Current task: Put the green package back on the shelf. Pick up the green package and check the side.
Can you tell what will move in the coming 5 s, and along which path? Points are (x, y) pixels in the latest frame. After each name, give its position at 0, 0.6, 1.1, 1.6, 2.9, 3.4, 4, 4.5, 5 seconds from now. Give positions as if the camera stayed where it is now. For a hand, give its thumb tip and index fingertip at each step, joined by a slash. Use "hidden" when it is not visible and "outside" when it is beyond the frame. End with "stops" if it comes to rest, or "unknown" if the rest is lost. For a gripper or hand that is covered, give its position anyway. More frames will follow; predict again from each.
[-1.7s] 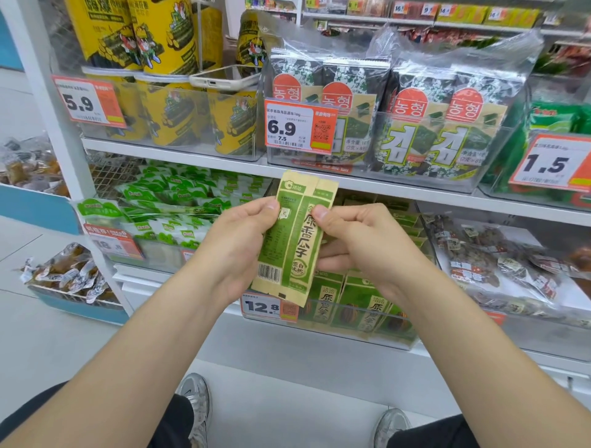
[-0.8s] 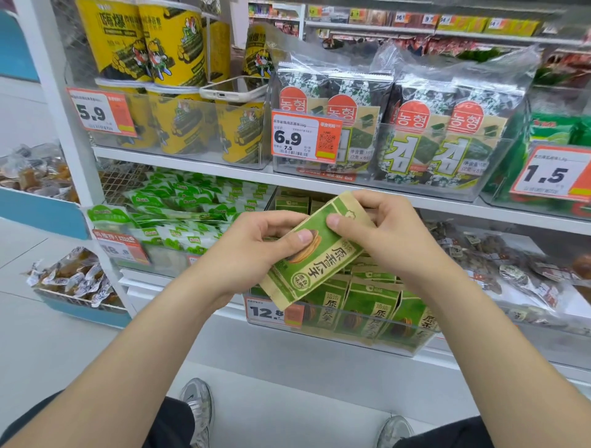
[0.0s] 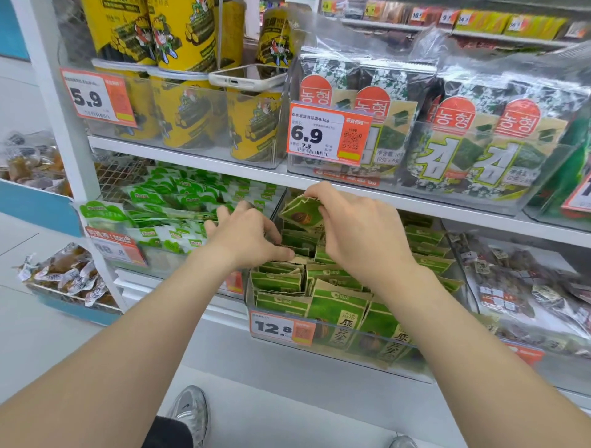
green sunflower seed packet: (305, 212) (316, 222) (304, 221) (297, 228) (293, 227) hidden hidden hidden hidden
green sunflower seed packet: hidden hidden hidden hidden hidden hidden hidden (290, 218) (370, 219)
left hand: (300, 253)/(282, 243) (295, 250)/(287, 243) (279, 237)/(286, 241) (284, 246)/(284, 241) (284, 233)/(287, 235) (290, 239)/(290, 210) (281, 240)/(297, 230) (284, 240)/(295, 239) (280, 219)/(295, 215)
right hand: (333, 221)/(314, 195) (330, 218)/(325, 202) (315, 219)/(307, 209) (309, 236)/(300, 216) (309, 227)/(282, 210) (306, 238)/(304, 232) (312, 230)/(305, 214) (315, 230)/(301, 230) (383, 177)/(401, 146)

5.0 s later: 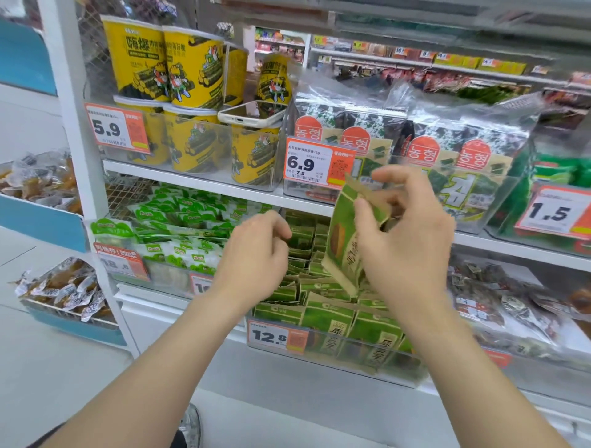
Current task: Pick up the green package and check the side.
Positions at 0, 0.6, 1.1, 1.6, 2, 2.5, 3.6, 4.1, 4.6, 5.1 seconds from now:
green sunflower seed packet: (353, 236) (336, 268) (331, 266) (316, 251) (336, 216) (341, 219) (316, 266) (344, 270) (340, 277) (315, 250)
left hand: (277, 237)/(290, 233) (328, 229)/(331, 219) (341, 229)/(339, 237) (316, 210)/(317, 216) (338, 246)/(329, 217) (329, 253)/(332, 217) (301, 232)/(310, 236) (311, 230)/(327, 234) (318, 238)/(328, 238) (288, 219)/(296, 226)
right hand: (363, 202)/(376, 178) (355, 226)/(342, 224) (351, 222)/(339, 244) (312, 279)/(326, 252) (345, 227)/(341, 255) (346, 233)/(338, 258) (338, 260)/(330, 262) (355, 243)/(345, 254) (346, 237)/(336, 249) (318, 272)/(340, 259)

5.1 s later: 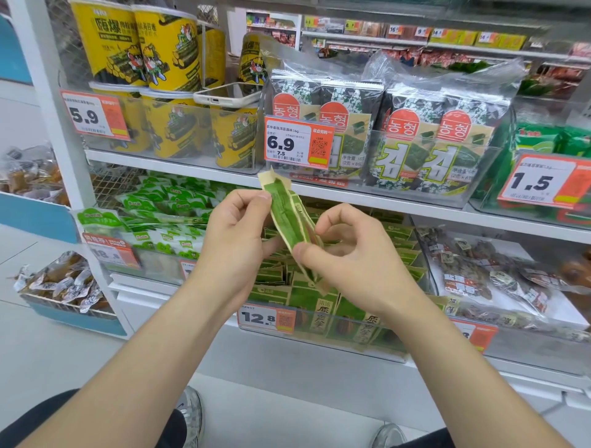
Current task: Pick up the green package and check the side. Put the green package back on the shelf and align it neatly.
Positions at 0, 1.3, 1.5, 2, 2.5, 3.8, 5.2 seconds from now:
green sunflower seed packet: (294, 227) (295, 209) (293, 197) (295, 212) (318, 237) (314, 213) (279, 221)
left hand: (267, 197)/(274, 204) (321, 247)/(302, 218) (314, 215)/(300, 208) (301, 217)/(290, 215) (297, 236)/(322, 232) (290, 247)/(274, 225) (273, 240)/(273, 224)
right hand: (296, 248)/(319, 236) (308, 249)/(299, 228) (309, 236)/(306, 219) (302, 256)/(302, 249) (341, 215)/(356, 194) (319, 210)/(317, 198) (301, 227)/(283, 213)

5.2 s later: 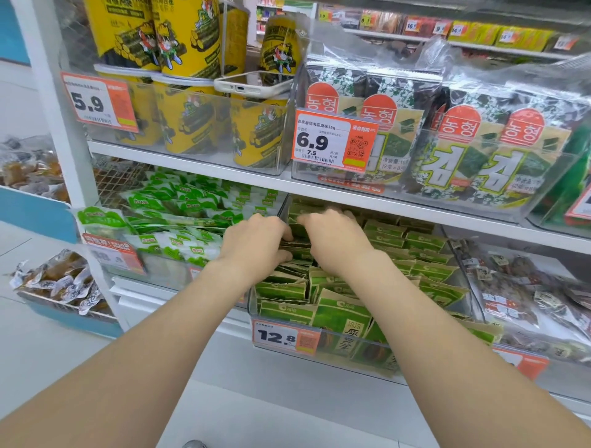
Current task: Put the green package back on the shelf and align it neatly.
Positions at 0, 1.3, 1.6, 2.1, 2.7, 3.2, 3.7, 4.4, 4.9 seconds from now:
green sunflower seed packet: hidden hidden hidden hidden hidden (299, 226) (325, 220) (355, 226) (369, 237)
left hand: (293, 248)/(293, 231) (299, 245)/(292, 238) (292, 241)/(296, 227) (289, 237)/(301, 225) (290, 240)/(301, 233) (285, 241)/(300, 243) (274, 230)/(293, 232) (337, 209)/(339, 190) (379, 193)/(366, 209)
right hand: (325, 235)/(304, 218) (307, 225)/(309, 231) (316, 243)/(311, 241) (313, 230)/(308, 215) (308, 236)/(309, 218) (320, 238)/(310, 219) (364, 225)/(352, 219) (386, 202)/(381, 195) (390, 197)/(380, 207)

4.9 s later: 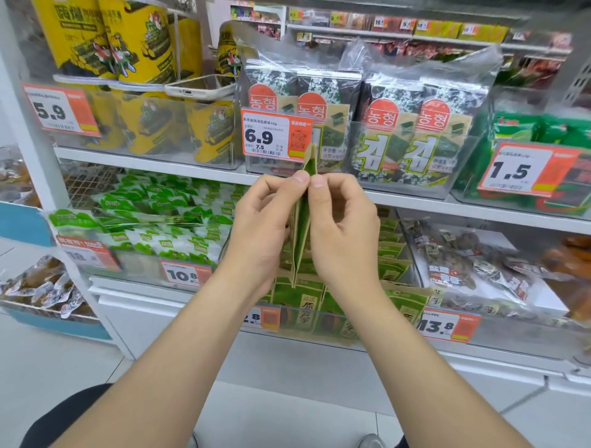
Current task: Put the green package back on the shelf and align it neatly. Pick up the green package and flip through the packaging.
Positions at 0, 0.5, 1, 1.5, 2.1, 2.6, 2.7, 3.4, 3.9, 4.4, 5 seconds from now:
green sunflower seed packet: (303, 216) (301, 212) (275, 185) (294, 197) (280, 217) (298, 234) (300, 237) (308, 254) (269, 208) (297, 194) (300, 206)
left hand: (306, 178)/(299, 193) (292, 180)/(300, 186) (284, 190)/(276, 180) (283, 215)/(280, 183) (262, 210)/(262, 198) (269, 197)/(291, 201) (271, 200)/(287, 205) (289, 217)/(293, 218) (261, 195)/(259, 195) (291, 237)/(289, 206) (281, 251)/(301, 224)
right hand: (317, 180)/(311, 190) (311, 183)/(301, 194) (293, 208)/(296, 228) (310, 200)/(305, 237) (288, 259)/(296, 268) (320, 210)/(304, 214) (321, 208)/(304, 210) (298, 209)/(280, 220) (277, 225)/(295, 236) (301, 207)/(303, 244) (293, 224)/(326, 168)

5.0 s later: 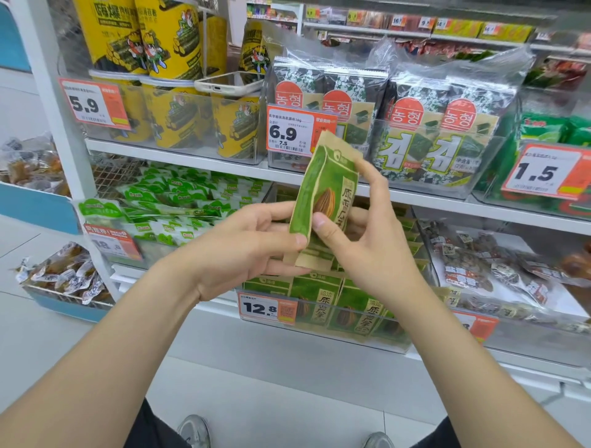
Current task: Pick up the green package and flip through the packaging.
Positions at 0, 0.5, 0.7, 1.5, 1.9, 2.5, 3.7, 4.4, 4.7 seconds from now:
green sunflower seed packet: (324, 201) (327, 231) (322, 224) (280, 202) hidden hidden hidden hidden hidden
green sunflower seed packet: hidden hidden hidden hidden hidden hidden (302, 197) (327, 220) (335, 230)
left hand: (305, 245)/(324, 219) (282, 239)/(318, 233) (275, 223)/(309, 220) (263, 234)/(271, 222) (262, 231)/(274, 224) (261, 233)/(263, 236) (242, 213)/(258, 209) (306, 186)/(307, 181) (343, 182)/(330, 186)
right hand: (317, 218)/(351, 165) (330, 199)/(348, 201) (328, 201)/(328, 206) (308, 224)/(288, 193) (292, 212)/(286, 188) (280, 214)/(282, 201) (340, 209)/(324, 193) (350, 171)/(342, 166) (352, 178)/(330, 185)

